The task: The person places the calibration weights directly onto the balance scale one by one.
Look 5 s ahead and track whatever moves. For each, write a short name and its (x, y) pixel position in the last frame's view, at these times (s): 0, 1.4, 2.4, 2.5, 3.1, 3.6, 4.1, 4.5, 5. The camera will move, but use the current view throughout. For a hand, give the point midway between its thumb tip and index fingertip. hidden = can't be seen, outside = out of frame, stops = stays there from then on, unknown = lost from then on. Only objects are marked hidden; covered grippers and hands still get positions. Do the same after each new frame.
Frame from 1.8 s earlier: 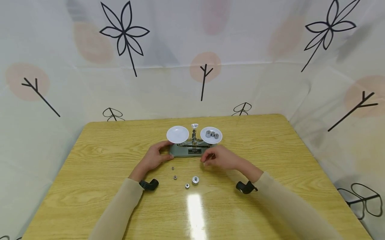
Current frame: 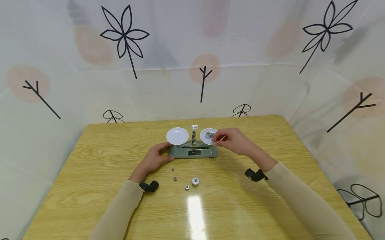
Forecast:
right hand: (219, 144) (219, 141) (231, 136) (232, 136) (229, 145) (224, 150) (219, 150) stops

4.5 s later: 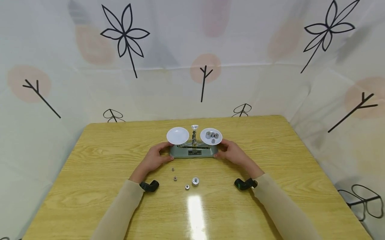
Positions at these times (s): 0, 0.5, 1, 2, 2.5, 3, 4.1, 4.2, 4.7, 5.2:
tiny silver calibration weight: (173, 169) (173, 169) (173, 169) (173, 169) (173, 170) (174, 170) (174, 168) (174, 168) (172, 162) (168, 154)

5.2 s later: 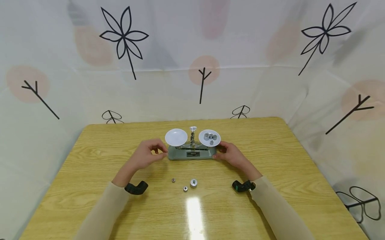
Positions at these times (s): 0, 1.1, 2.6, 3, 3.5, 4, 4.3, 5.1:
tiny silver calibration weight: (167, 155) (173, 137) (177, 136) stops
left hand: (171, 154) (178, 137) (182, 136) (179, 135) (174, 138) (169, 148) (168, 159) (178, 182)

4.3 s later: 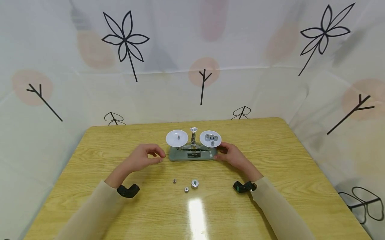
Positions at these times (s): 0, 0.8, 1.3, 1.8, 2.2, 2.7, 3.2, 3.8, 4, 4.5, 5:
small silver calibration weight: (174, 181) (174, 181) (174, 183) (175, 183) (174, 183) (173, 177) (168, 165) (170, 143) (171, 140) (173, 139) (174, 139)
left hand: (169, 160) (179, 182) (180, 186) (180, 186) (180, 185) (177, 178) (174, 166) (175, 144) (176, 141) (178, 140) (180, 140)

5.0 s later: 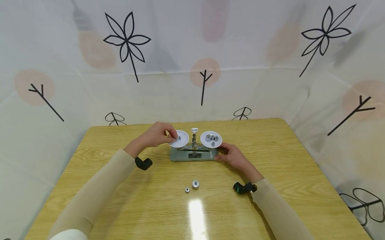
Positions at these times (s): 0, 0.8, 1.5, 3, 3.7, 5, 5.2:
medium silver calibration weight: (187, 190) (187, 190) (187, 190) (187, 190) (187, 190) (183, 185) (182, 183)
left hand: (181, 140) (178, 139) (172, 144) (190, 186) (194, 195) (190, 188) (189, 185)

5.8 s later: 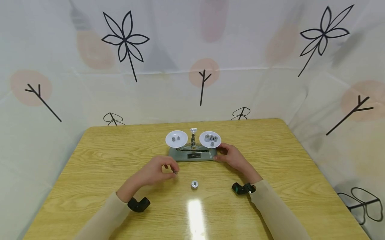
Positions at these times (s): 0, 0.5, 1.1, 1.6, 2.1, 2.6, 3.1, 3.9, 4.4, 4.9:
medium silver calibration weight: (176, 173) (171, 166) (169, 155) (170, 145) (171, 142) stops
left hand: (182, 175) (178, 169) (175, 157) (175, 147) (176, 144) (178, 144) (179, 142) (177, 142) (176, 147) (181, 161)

